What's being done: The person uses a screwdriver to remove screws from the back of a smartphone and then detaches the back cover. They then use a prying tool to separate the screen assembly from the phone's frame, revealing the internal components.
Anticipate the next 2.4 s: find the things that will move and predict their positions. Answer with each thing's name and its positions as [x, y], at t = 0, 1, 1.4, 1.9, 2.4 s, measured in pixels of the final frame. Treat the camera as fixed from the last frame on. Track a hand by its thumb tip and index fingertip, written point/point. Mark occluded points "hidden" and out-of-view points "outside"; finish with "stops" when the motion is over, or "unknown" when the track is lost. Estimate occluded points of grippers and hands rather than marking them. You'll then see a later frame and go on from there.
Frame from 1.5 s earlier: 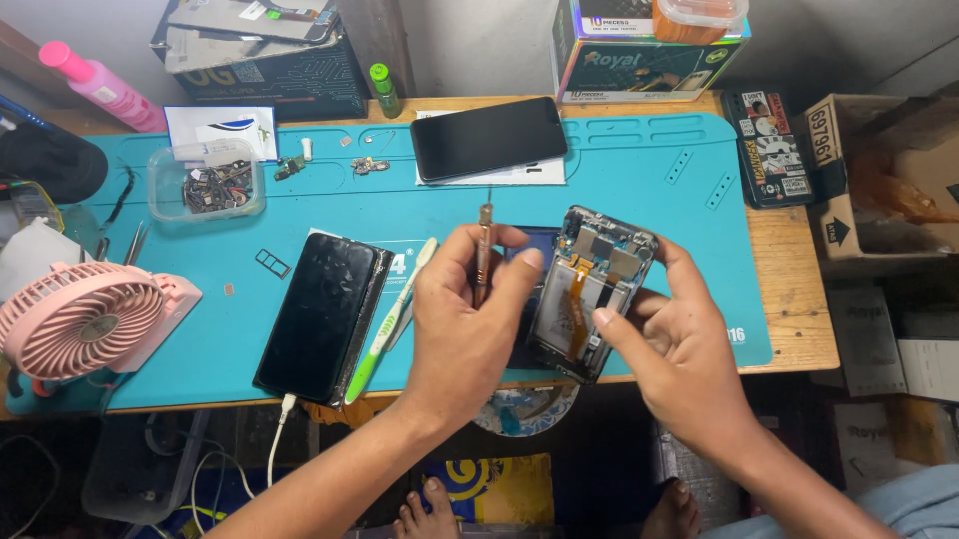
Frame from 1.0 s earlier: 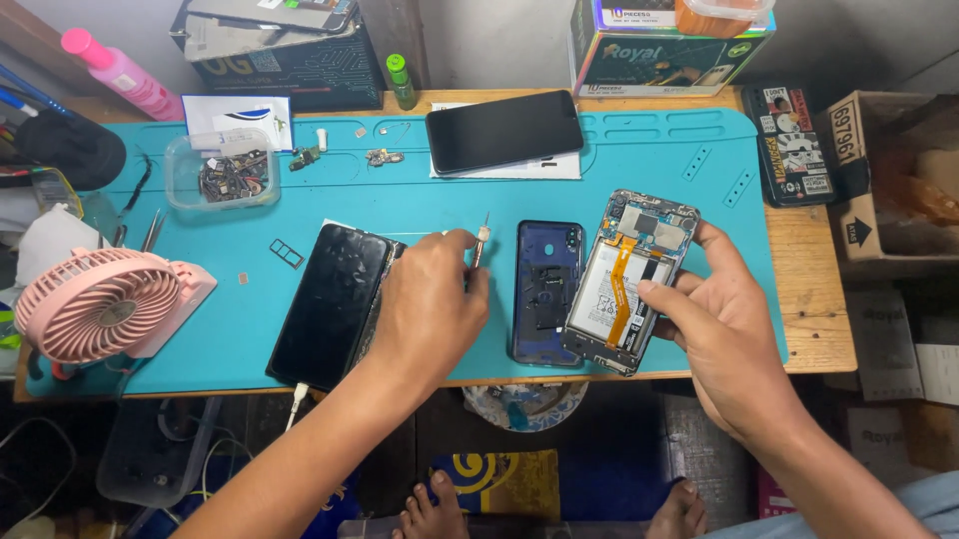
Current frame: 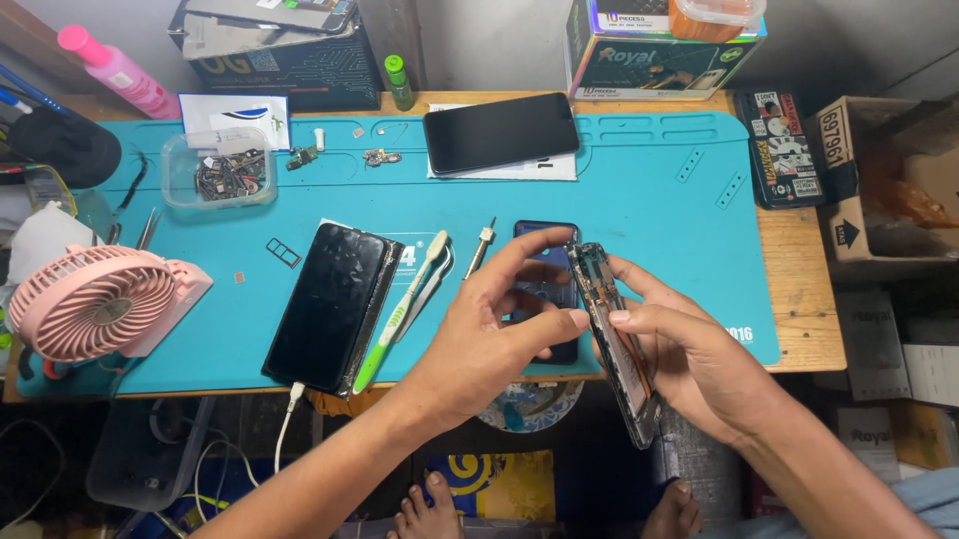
opened smartphone with exposed battery: [614, 341] [610, 358] [612, 359] [657, 329] [663, 317]
left hand: [579, 314]/[577, 237] [576, 336]/[595, 254] [576, 338]/[597, 256] [550, 296]/[565, 220] [530, 282]/[552, 225]
right hand: [612, 312]/[578, 255] [605, 328]/[576, 258] [609, 330]/[582, 260] [653, 299]/[591, 287] [674, 284]/[581, 283]

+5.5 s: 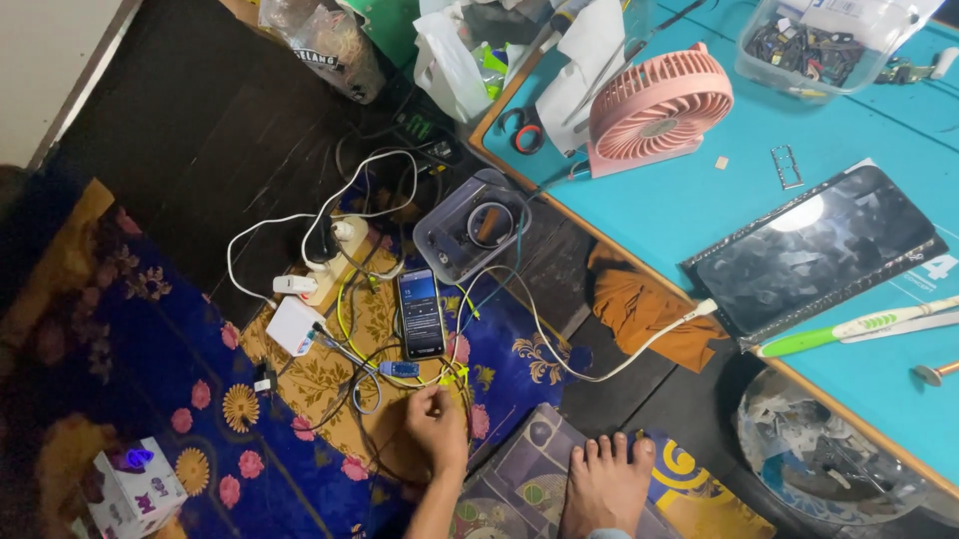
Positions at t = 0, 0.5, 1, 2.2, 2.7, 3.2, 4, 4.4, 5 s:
left hand: [442, 387]/[444, 384] [417, 379]/[389, 366] [413, 352]/[386, 338] [437, 307]/[391, 294] [439, 309]/[392, 293] [441, 299]/[397, 292] [440, 303]/[397, 294] [433, 304]/[403, 292] outside
right hand: [587, 471]/[596, 483] [590, 471]/[602, 486] [605, 470]/[614, 483] [583, 469]/[594, 486] [586, 463]/[594, 482] [576, 464]/[588, 480] [572, 469]/[588, 466] [636, 454]/[635, 457] outside

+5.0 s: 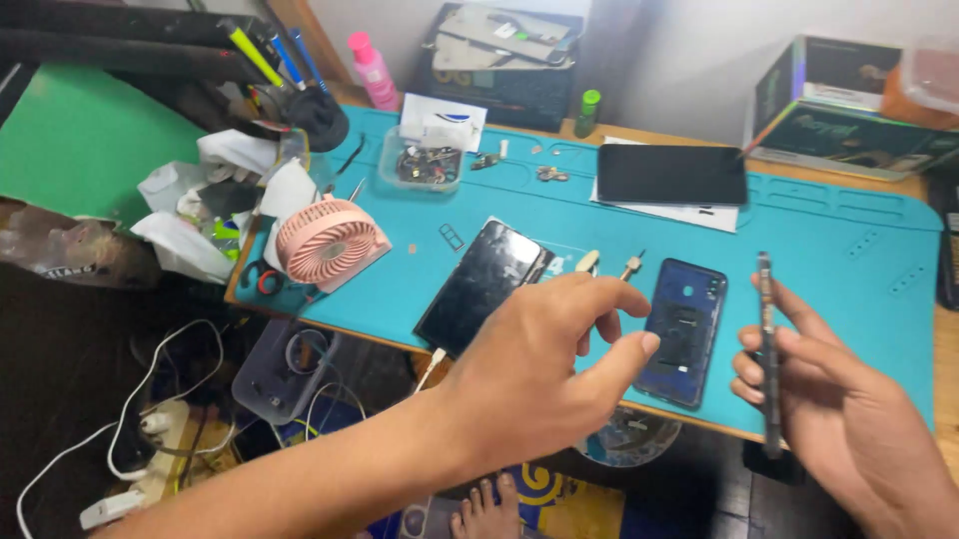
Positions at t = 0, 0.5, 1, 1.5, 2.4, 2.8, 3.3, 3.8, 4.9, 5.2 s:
opened smartphone with exposed battery: [769, 355] [741, 364] [741, 377] [720, 387] [718, 394] [722, 390] [733, 362] [732, 364] [735, 362] [728, 369]
left hand: [645, 336]/[641, 317] [713, 333]/[713, 326] [725, 350]/[712, 336] [735, 337]/[716, 304] [715, 323]/[716, 327] [719, 325]/[721, 327] [702, 358]/[710, 351] [702, 361]/[709, 354] [720, 334]/[729, 317] [727, 340]/[736, 314]
right hand: [741, 339]/[721, 300] [752, 362]/[780, 285] [764, 377]/[769, 316] [740, 386]/[734, 326] [737, 388]/[726, 335] [740, 387]/[726, 337] [773, 368]/[771, 306] [770, 383]/[775, 305] [752, 376]/[743, 327] [749, 380]/[740, 331]

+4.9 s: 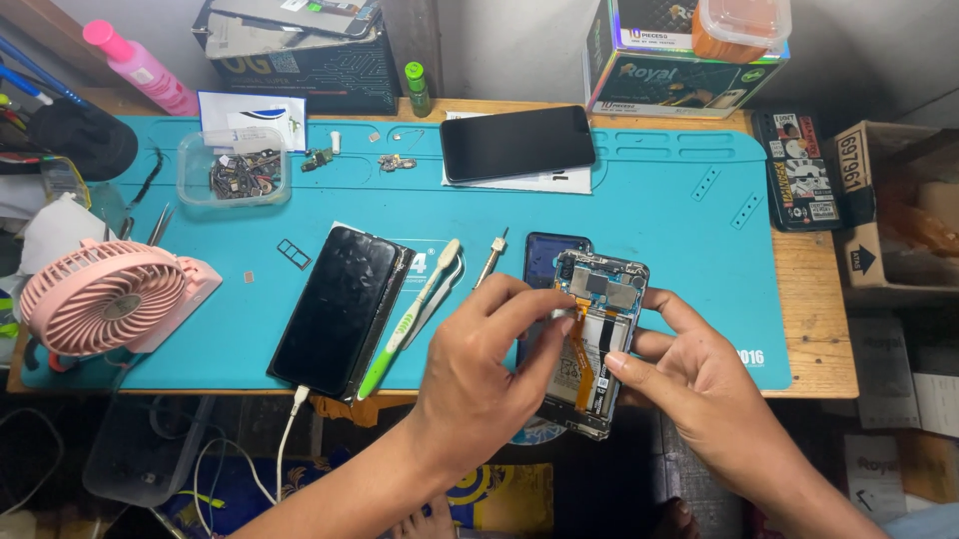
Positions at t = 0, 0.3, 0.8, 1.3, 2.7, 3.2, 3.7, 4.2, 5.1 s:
opened smartphone with exposed battery: [589, 343] [583, 351] [603, 341] [609, 349] [582, 367] [581, 361] [582, 321] [599, 299] [632, 283]
left hand: [563, 321]/[569, 301] [570, 326]/[574, 297] [569, 337]/[579, 327] [576, 346]/[583, 333] [587, 342]/[593, 321] [584, 332]/[582, 332] [577, 321]/[581, 327] [569, 313]/[577, 285] [549, 293]/[553, 290]
right hand: [610, 350]/[600, 299] [608, 356]/[598, 304] [627, 341]/[624, 300] [626, 338]/[622, 298] [612, 356]/[595, 322] [603, 354]/[587, 320] [609, 314]/[598, 288] [613, 313]/[612, 252] [783, 235]/[667, 233]

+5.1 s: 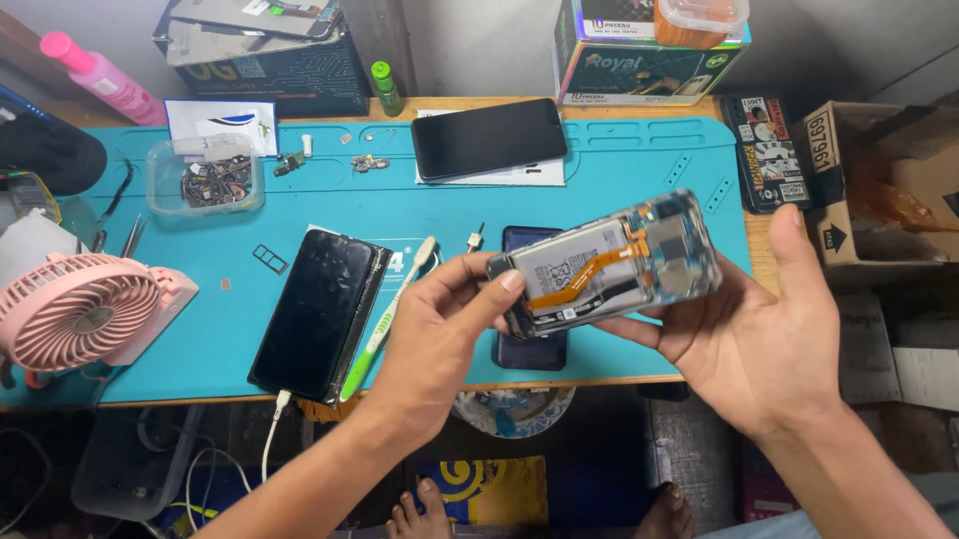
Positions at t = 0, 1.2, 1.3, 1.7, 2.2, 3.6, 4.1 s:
opened smartphone with exposed battery: [602, 268] [622, 358] [627, 360] [627, 355] [600, 379] [653, 279] [649, 288]
left hand: [521, 282]/[526, 280] [536, 286]/[533, 270] [536, 285]/[535, 279] [551, 316]/[546, 311] [567, 316]/[554, 259] [639, 382]/[625, 318] [639, 389]/[620, 334]
right hand: [744, 213]/[637, 218] [648, 314]/[576, 285] [652, 313]/[576, 271] [666, 318]/[590, 264] [597, 374]/[569, 289] [635, 293]/[646, 209] [632, 304]/[641, 215]

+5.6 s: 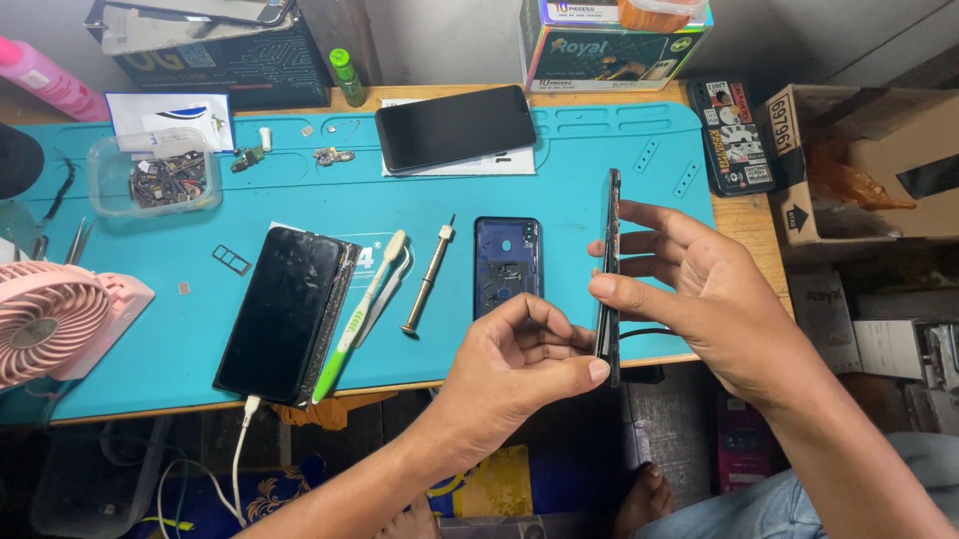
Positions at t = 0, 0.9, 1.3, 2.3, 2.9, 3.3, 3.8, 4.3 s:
opened smartphone with exposed battery: [611, 277] [619, 255] [622, 252] [629, 259] [615, 266] [625, 273] [630, 275] [638, 270]
black phone screen assembly: [605, 280] [609, 252] [611, 249] [596, 238] [582, 239] stops
left hand: [601, 369]/[563, 338] [597, 349]/[559, 313] [600, 348]/[555, 303] [573, 335]/[538, 303] [562, 317]/[542, 278] [568, 325]/[550, 289] [562, 322]/[551, 285] [564, 305]/[542, 275]
right hand: [598, 285]/[601, 208] [615, 270]/[623, 195] [620, 270]/[619, 193] [631, 276]/[620, 195] [634, 270]/[623, 182] [631, 261]/[593, 201] [638, 262]/[605, 188] [645, 256]/[621, 183]

